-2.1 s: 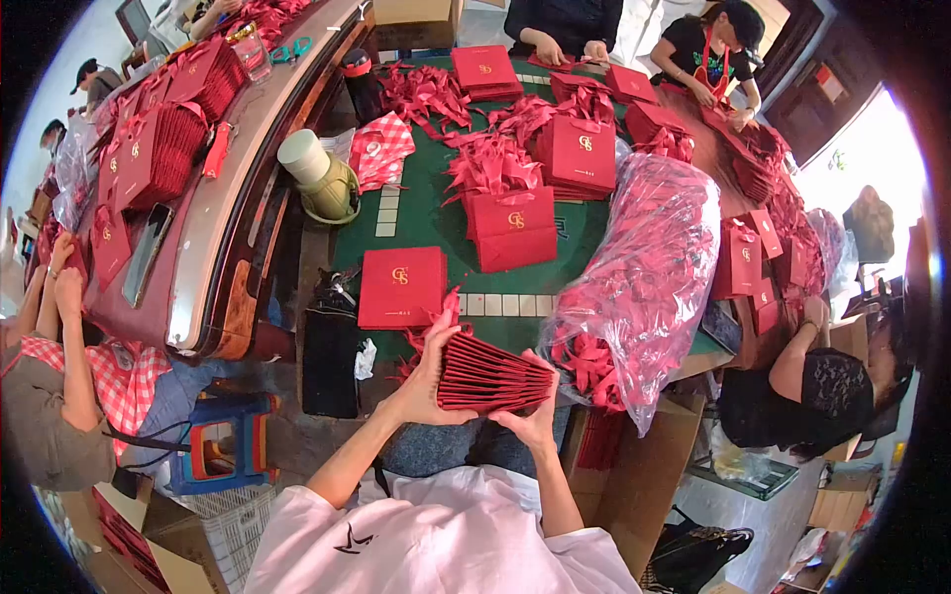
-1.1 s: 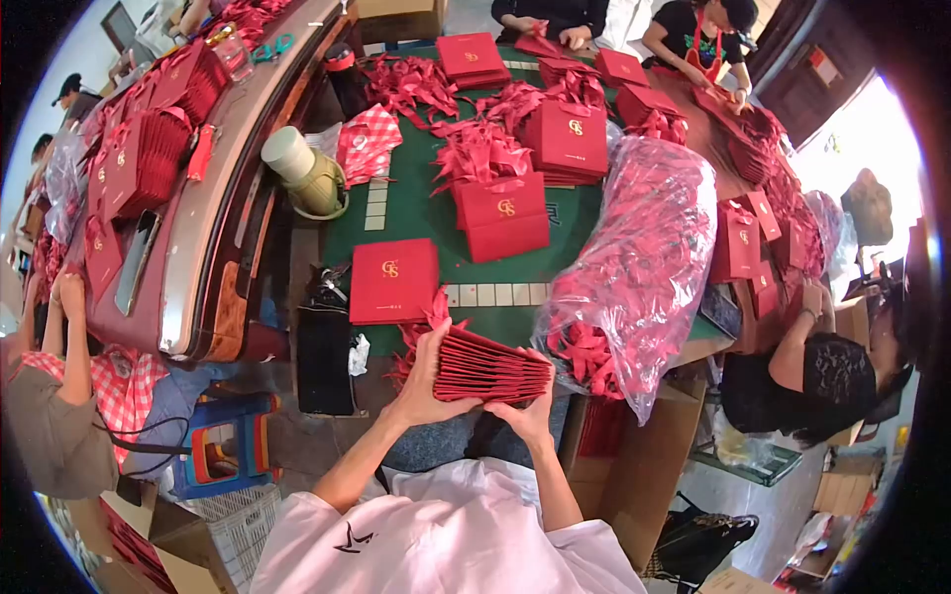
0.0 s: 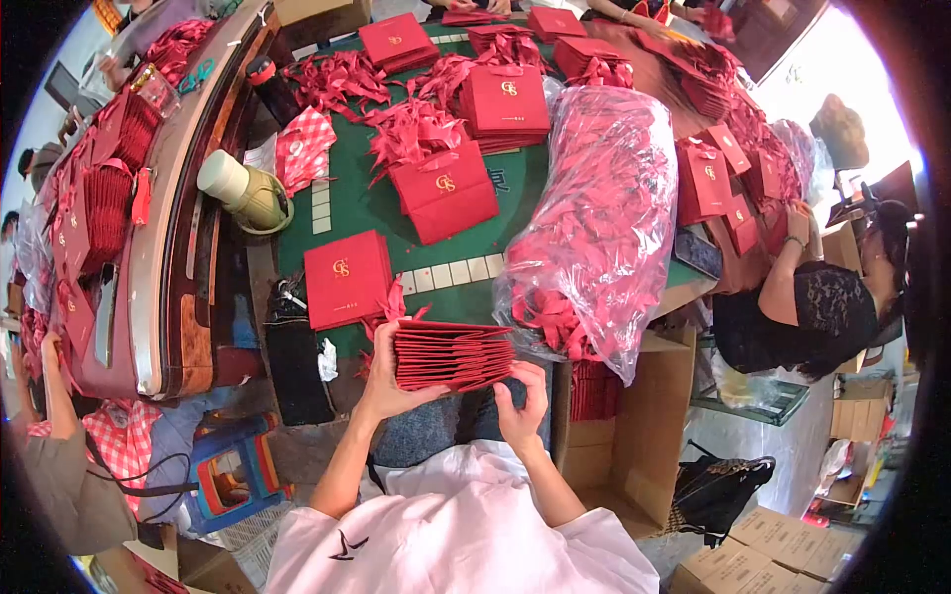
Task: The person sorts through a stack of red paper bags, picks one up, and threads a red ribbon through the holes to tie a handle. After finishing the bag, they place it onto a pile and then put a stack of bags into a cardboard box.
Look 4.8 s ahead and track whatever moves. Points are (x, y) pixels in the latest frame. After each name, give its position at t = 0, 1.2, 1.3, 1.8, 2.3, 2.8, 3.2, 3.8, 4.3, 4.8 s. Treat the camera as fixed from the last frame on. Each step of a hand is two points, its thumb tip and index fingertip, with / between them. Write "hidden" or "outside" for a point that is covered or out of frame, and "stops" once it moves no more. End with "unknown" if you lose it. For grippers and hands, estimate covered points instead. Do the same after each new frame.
stack of red paper gift bags: (450, 356) (451, 356) (452, 355) (445, 356) (444, 365) (441, 363) (443, 363) (442, 365) (444, 370) (433, 366)
small bunch of red paper gift bags: (449, 195) (449, 195) (449, 195) (449, 195) (449, 195) (448, 193) (454, 197) (459, 202) (429, 311) (412, 328)
left hand: (442, 388)/(403, 321) (446, 388)/(407, 324) (446, 387)/(408, 323) (438, 379)/(404, 334) (438, 388)/(408, 345) (436, 390)/(410, 344) (435, 389)/(409, 344) (435, 390)/(407, 345) (437, 395)/(409, 346) (441, 397)/(384, 329)
right hand: (494, 384)/(509, 371) (490, 380)/(520, 330) (473, 386)/(509, 322) (464, 378)/(492, 337) (481, 207)/(493, 185) (465, 197)/(492, 176) (476, 196)/(495, 185) (483, 199)/(491, 175) (468, 316)/(465, 292) (434, 336)/(438, 320)

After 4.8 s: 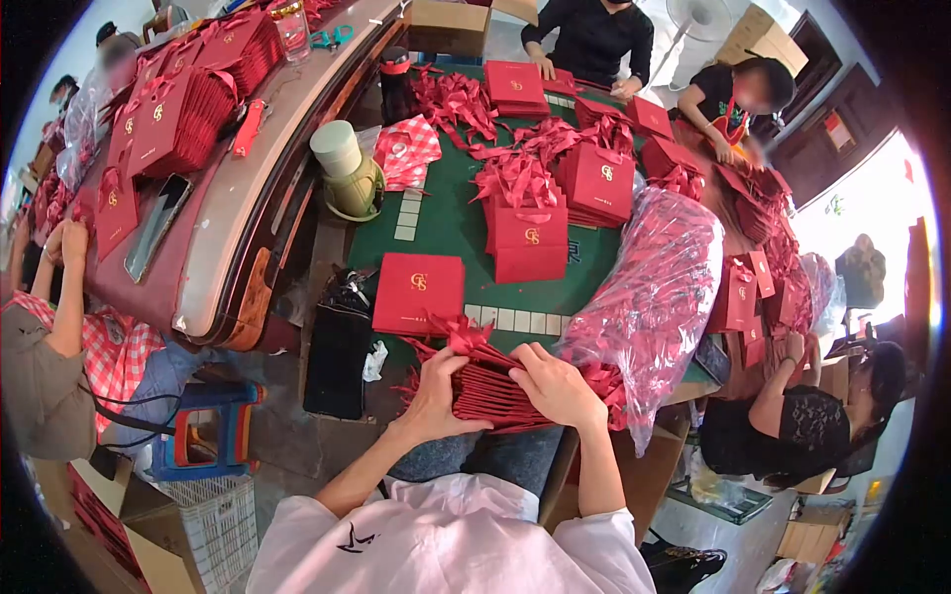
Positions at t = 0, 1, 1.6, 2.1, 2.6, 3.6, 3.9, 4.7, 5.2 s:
stack of red paper gift bags: (498, 398) (491, 397) (502, 397) (503, 386) (504, 383) (532, 336) (529, 326) (433, 189) (438, 186)
left hand: (486, 426)/(464, 353) (487, 426)/(467, 340) (490, 422)/(478, 356) (491, 404)/(483, 351) (494, 407)/(491, 346) (463, 349)/(454, 327) (496, 294)/(512, 297) (408, 169)/(401, 152) (415, 167)/(403, 160)
right hand: (512, 373)/(517, 360) (509, 374)/(507, 363) (508, 448)/(542, 373) (513, 404)/(541, 377) (500, 406)/(536, 374) (547, 374)/(574, 366) (535, 369)/(541, 360) (492, 344)/(503, 320) (506, 353)/(521, 329)

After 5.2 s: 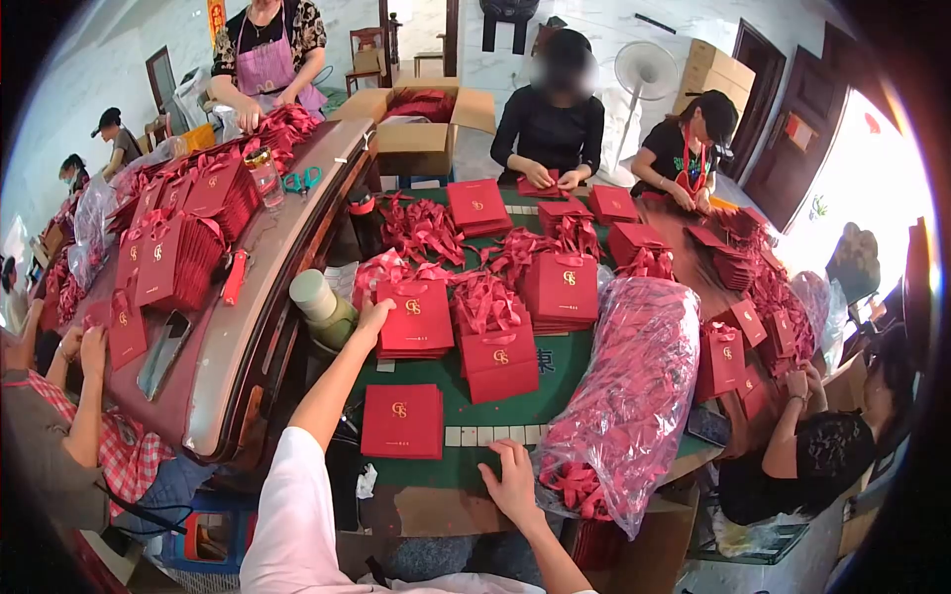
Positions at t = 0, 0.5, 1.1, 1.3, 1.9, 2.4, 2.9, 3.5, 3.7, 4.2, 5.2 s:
pile of red gift bags with ribbon handles: (496, 353) (496, 353) (497, 356) (496, 357) (495, 350) (497, 350) (500, 348) (510, 361) (515, 373) (491, 486) (462, 517)
left hand: (390, 302)/(380, 294) (392, 304)/(393, 305) (390, 298)/(370, 296) (395, 297)/(371, 282) (489, 370)/(462, 336) (494, 355)/(453, 332) (490, 350)/(455, 343) (494, 369)/(460, 358) (500, 382)/(474, 367) (485, 518)/(468, 483) (434, 517)/(426, 495)
right hand: (483, 467)/(494, 445) (490, 445)/(512, 419) (513, 381)/(544, 362) (509, 371)/(539, 356) (502, 364)/(534, 348) (507, 356)/(525, 348) (510, 349)/(517, 345) (522, 359)/(524, 350) (530, 373)/(536, 361) (515, 514)/(543, 489) (504, 534)/(516, 514)

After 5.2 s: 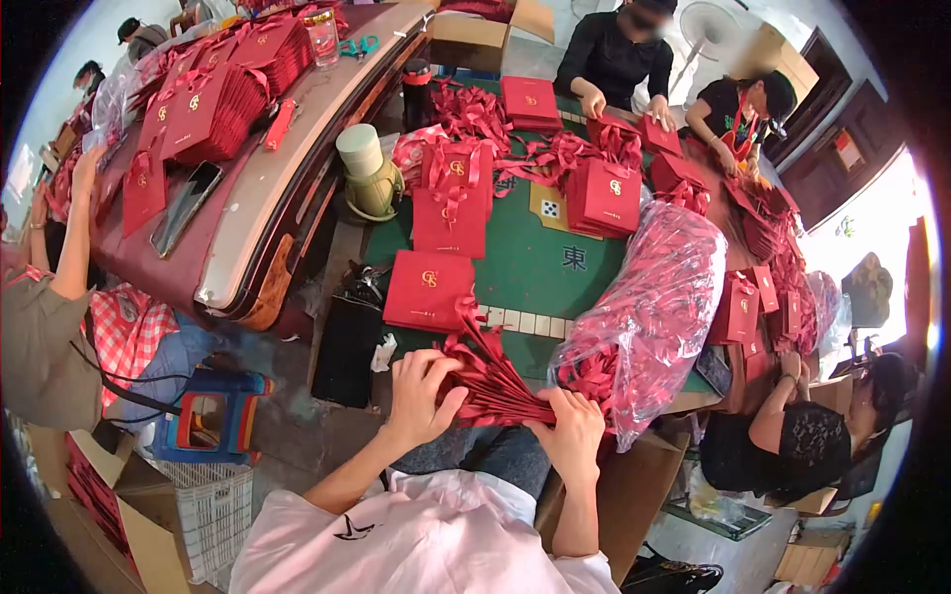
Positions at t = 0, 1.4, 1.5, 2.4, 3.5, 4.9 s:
pile of red gift bags with ribbon handles: (495, 392) (511, 390) (514, 390) stops
left hand: (463, 392)/(456, 366) (482, 419)/(483, 344) (483, 420)/(482, 345) (493, 427)/(472, 330) (487, 361)/(484, 334) (493, 411)/(483, 366)
right hand: (527, 422)/(545, 400) (525, 420)/(567, 381) (524, 419)/(577, 378) (503, 421)/(572, 383) (496, 421)/(565, 393) (584, 398)/(575, 391)

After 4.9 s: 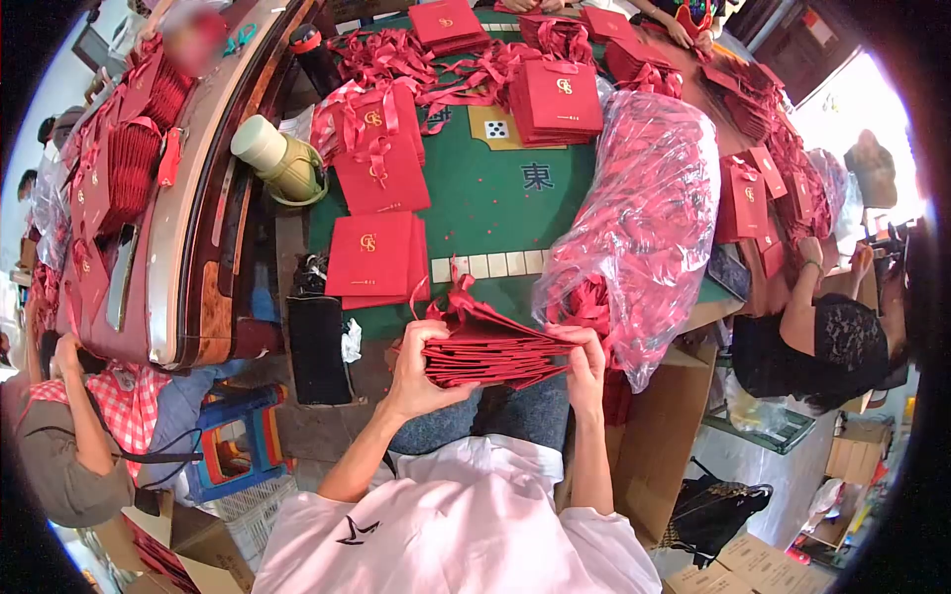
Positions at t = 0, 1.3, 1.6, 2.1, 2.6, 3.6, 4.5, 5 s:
left hand: (473, 381)/(443, 336) (476, 385)/(435, 318) (473, 386)/(429, 301) (473, 390)/(426, 300) (473, 393)/(427, 305) (468, 389)/(429, 307) (443, 390)/(435, 307) (446, 384)/(434, 309)
right hand: (575, 345)/(562, 339) (542, 339)/(525, 332) (561, 332)/(543, 324) (560, 357)/(548, 351) (543, 358)/(540, 345) (566, 415)/(554, 331) (542, 392)/(563, 379) (545, 406)/(563, 397)

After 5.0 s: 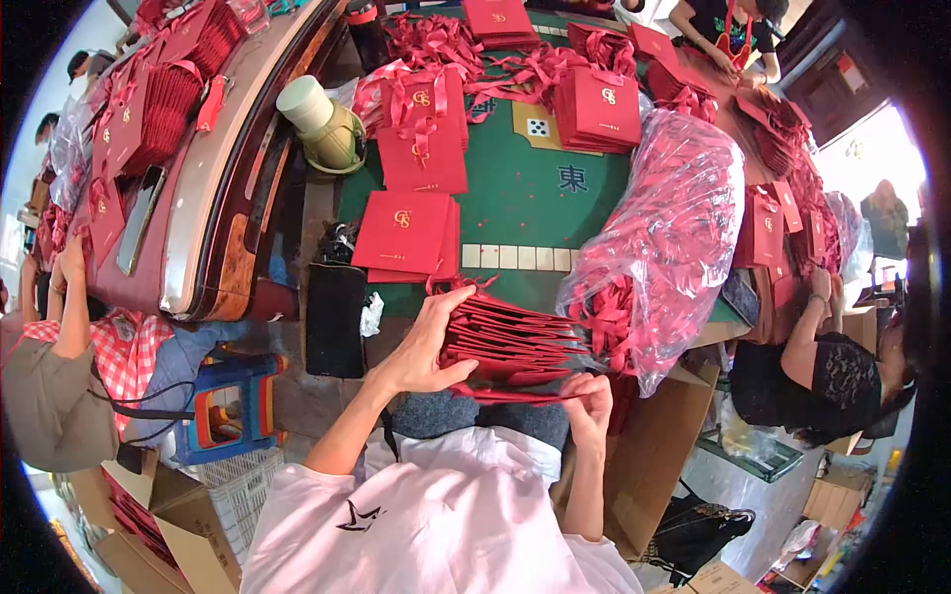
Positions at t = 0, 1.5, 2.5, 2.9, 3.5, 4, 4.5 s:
left hand: (469, 366)/(470, 289) (460, 342)/(466, 289) (475, 381)/(466, 291) (477, 379)/(468, 293) unknown
right hand: (562, 400)/(579, 393) (549, 379)/(567, 375) (538, 376)/(557, 365) (528, 380)/(552, 364) (535, 385)/(553, 378) (541, 376)/(560, 367) (543, 370)/(569, 354)

